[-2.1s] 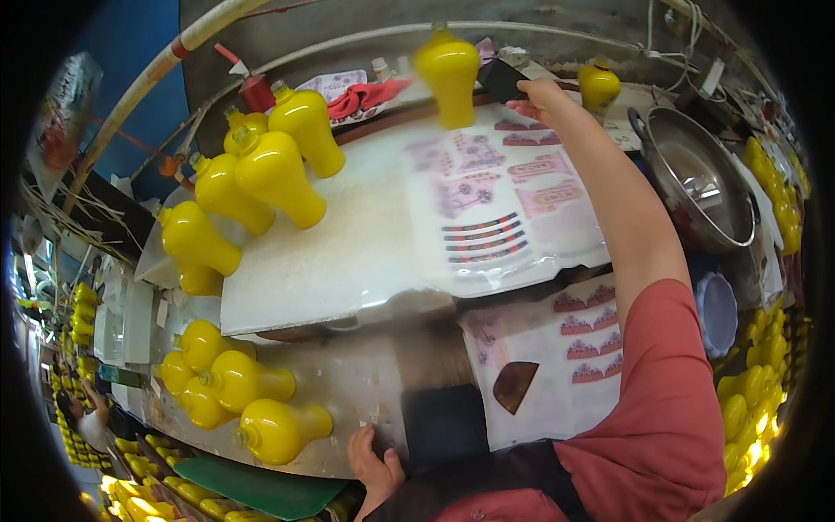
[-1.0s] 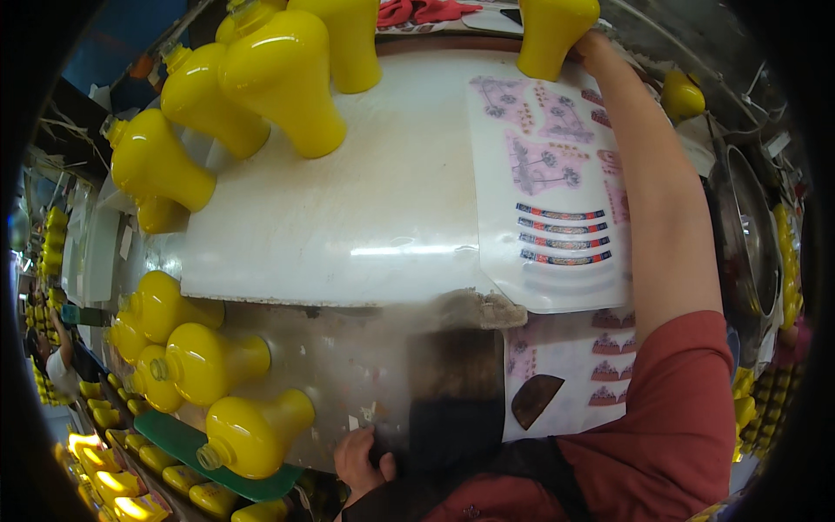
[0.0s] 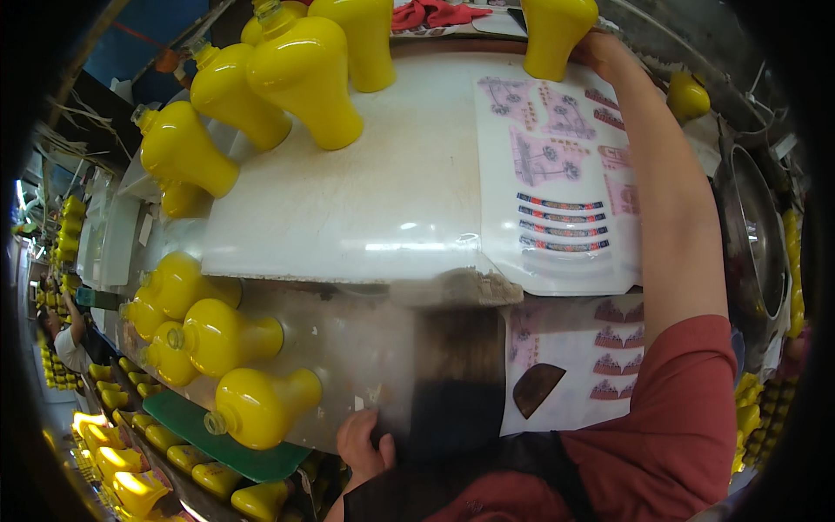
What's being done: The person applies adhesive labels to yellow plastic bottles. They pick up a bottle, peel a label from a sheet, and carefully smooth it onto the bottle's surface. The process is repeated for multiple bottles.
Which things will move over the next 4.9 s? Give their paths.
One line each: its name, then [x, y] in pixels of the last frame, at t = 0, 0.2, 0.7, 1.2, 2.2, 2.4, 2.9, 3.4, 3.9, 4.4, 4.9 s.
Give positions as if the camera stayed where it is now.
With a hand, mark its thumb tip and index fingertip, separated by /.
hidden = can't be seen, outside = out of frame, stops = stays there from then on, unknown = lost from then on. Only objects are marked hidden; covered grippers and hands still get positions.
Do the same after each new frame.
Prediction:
yellow bottle: [264, 405] [264, 405] [264, 405] [264, 405] [302, 398] [402, 391] [453, 357] [451, 357] [446, 348] [442, 344] [436, 345]
brown scraper: [536, 388] [536, 388] [536, 388] [523, 393] [536, 444] [492, 467] [483, 435] [480, 437] [496, 431] [731, 306] [738, 304]
left hand: [391, 432]/[375, 415] [385, 428]/[374, 413] [384, 415]/[384, 407] [385, 413]/[381, 405] [336, 420]/[277, 357] [422, 402]/[369, 323] [457, 378]/[441, 315] [453, 381]/[435, 317] [427, 369]/[396, 311] [423, 377]/[389, 318] [420, 384]/[394, 326]
right hand: [568, 25]/[562, 23] [576, 23]/[572, 21] [659, 48]/[652, 41] [546, 381]/[529, 364] [542, 407]/[527, 398] [483, 415]/[496, 351] [465, 376]/[500, 306] [471, 384]/[507, 321] [493, 374]/[499, 337] [753, 263]/[749, 259] [739, 222]/[740, 225]

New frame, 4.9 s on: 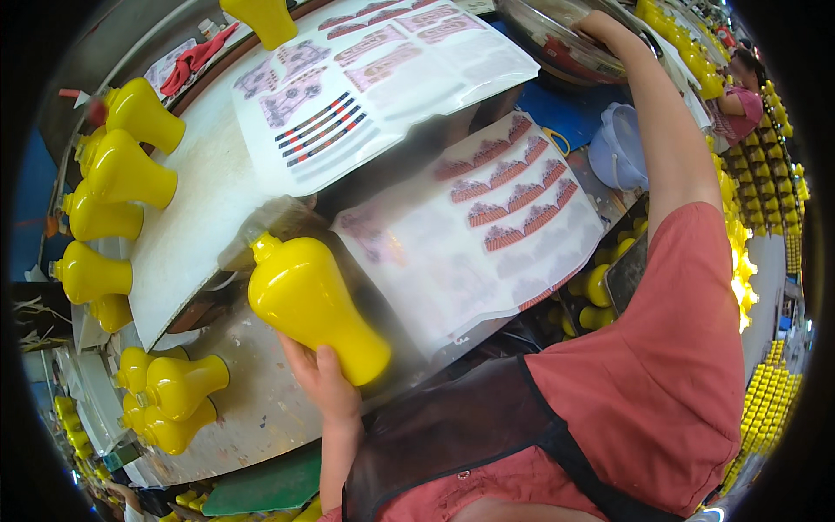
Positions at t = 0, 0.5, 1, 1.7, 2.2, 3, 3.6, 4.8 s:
brown scraper: [596, 80] [599, 71] [568, 255] [574, 265] [577, 261] [579, 291] [577, 315] [525, 394]
red patterned label strip: [534, 222] [534, 222] [529, 220] [528, 224] [527, 230] [519, 239] [536, 253] [402, 446]
red patterned label strip: [518, 198] [518, 198] [518, 198] [518, 198] [524, 213] stops
left hand: [323, 342]/[283, 309] [320, 340]/[272, 307] [318, 329]/[277, 294] [344, 347]/[283, 319] [500, 321]/[504, 293] [541, 291]/[551, 250] [541, 304]/[549, 261] [343, 371]/[302, 337]
right hand: [571, 25]/[577, 28] [571, 32]/[577, 47] [566, 211]/[559, 196] [579, 219]/[567, 202] [575, 219]/[561, 210] [576, 245]/[563, 228] [576, 269]/[574, 260] [428, 347]/[425, 341]

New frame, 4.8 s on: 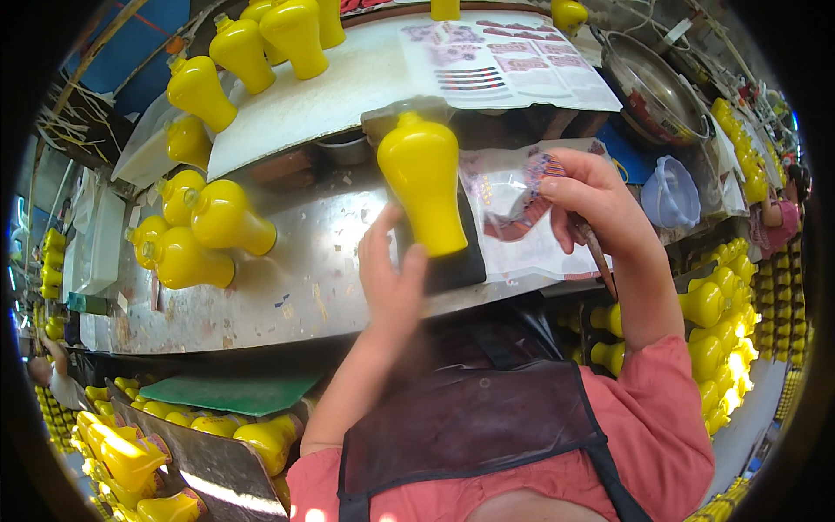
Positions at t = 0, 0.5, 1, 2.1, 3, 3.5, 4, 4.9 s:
brown scraper: [596, 256] [578, 258] [529, 277] [491, 287] stops
red patterned label strip: [532, 206] [483, 228] [439, 248] stops
left hand: [420, 247]/[394, 209] [418, 257]/[417, 240] [383, 248]/[376, 229] [425, 238]/[395, 206] stops
right hand: [542, 183]/[532, 196] [531, 177]/[517, 187] [500, 222]/[488, 233] [454, 242]/[459, 197] [456, 244]/[462, 198] [461, 234]/[460, 193] stops

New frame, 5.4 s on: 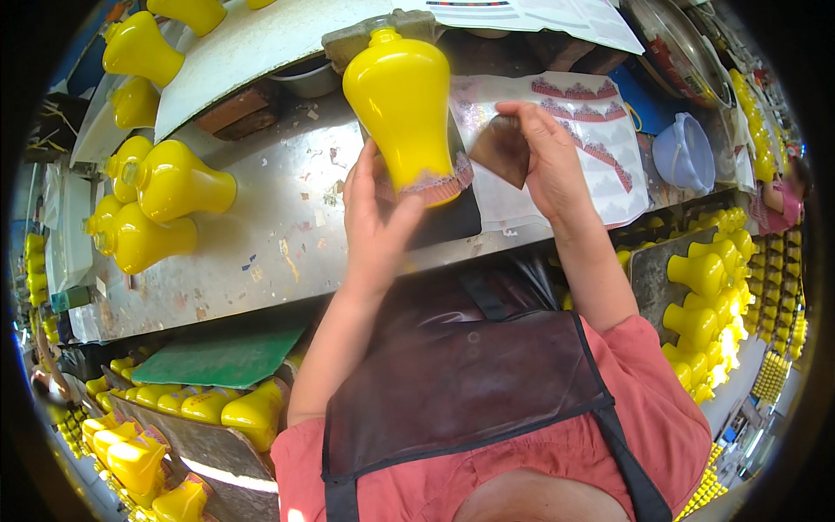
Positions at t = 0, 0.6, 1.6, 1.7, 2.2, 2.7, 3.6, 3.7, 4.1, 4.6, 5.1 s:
brown scraper: [502, 150] [437, 165] [420, 198] [430, 200] [471, 285] [470, 269] [468, 238] [468, 240] [476, 240] [474, 276] [476, 276]
red patterned label strip: [434, 189] [425, 191] [422, 178] [417, 183] [427, 184] [426, 187] [439, 168] [439, 168] [428, 182] [426, 183] [440, 175]
left hand: [415, 195]/[375, 141] [418, 200]/[366, 151] [430, 231]/[389, 185] [427, 232]/[385, 185] [437, 232]/[397, 182] [436, 235]/[399, 183] [434, 212]/[405, 173] [435, 209]/[412, 175] [424, 200]/[381, 134] [433, 188]/[387, 121] [438, 184]/[386, 124]
right hand: [502, 121]/[485, 112] [446, 179]/[427, 156] [445, 230]/[422, 219] [461, 203]/[445, 184] [461, 227]/[461, 163] [434, 193]/[451, 110] [439, 185]/[460, 101] [438, 184]/[459, 98] [445, 194]/[451, 114] [469, 224]/[444, 174] [470, 222]/[449, 169]

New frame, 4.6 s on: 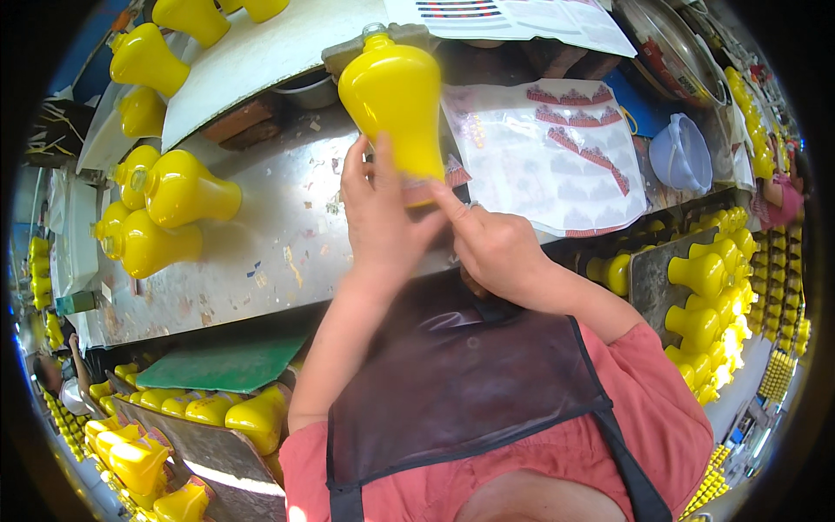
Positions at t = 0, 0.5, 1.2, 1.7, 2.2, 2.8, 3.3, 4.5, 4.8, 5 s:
brown scraper: [472, 281] [474, 281] [490, 266] [483, 231] stops
left hand: [431, 195]/[385, 132] [436, 192]/[385, 134] [419, 201]/[366, 135] [399, 171]/[358, 133] [394, 179]/[353, 134] [415, 182]/[358, 134] [397, 176]/[358, 137] [396, 185]/[360, 144] [417, 191]/[368, 146] [423, 190]/[371, 147]
right hand: [467, 230]/[440, 182] [467, 228]/[446, 177] [473, 203]/[457, 152] [434, 180]/[423, 148] [437, 173]/[424, 148] [437, 174]/[428, 142] [433, 179]/[425, 142] [441, 177]/[428, 148] [436, 181]/[427, 145] [437, 183]/[428, 147]

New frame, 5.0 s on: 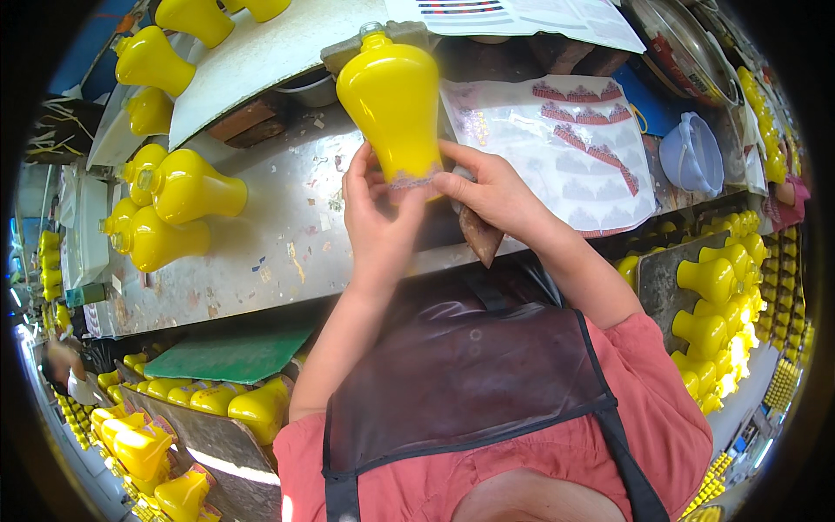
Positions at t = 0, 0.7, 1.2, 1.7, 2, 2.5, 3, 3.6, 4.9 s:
brown scraper: [480, 235] [419, 183] [409, 186] [413, 185] [432, 185] [458, 186] [453, 205] [467, 205] [440, 194]
red patterned label strip: [417, 181] [401, 190] [402, 189] [402, 188] [407, 189] [414, 190] [413, 192] [413, 188] hidden
left hand: [423, 188]/[372, 145] [430, 192]/[371, 147] [428, 201]/[376, 150] [429, 198]/[378, 150] [436, 200]/[382, 147] [425, 194]/[377, 130] [417, 189]/[392, 128] [418, 189]/[378, 128] [416, 193]/[400, 129]
right hand: [437, 181]/[430, 144] [444, 180]/[425, 162] [444, 182]/[415, 165] [442, 182]/[425, 159] [419, 193]/[394, 182] [468, 180]/[472, 148] [463, 192]/[465, 170] [474, 188]/[475, 165] [446, 192]/[450, 164]

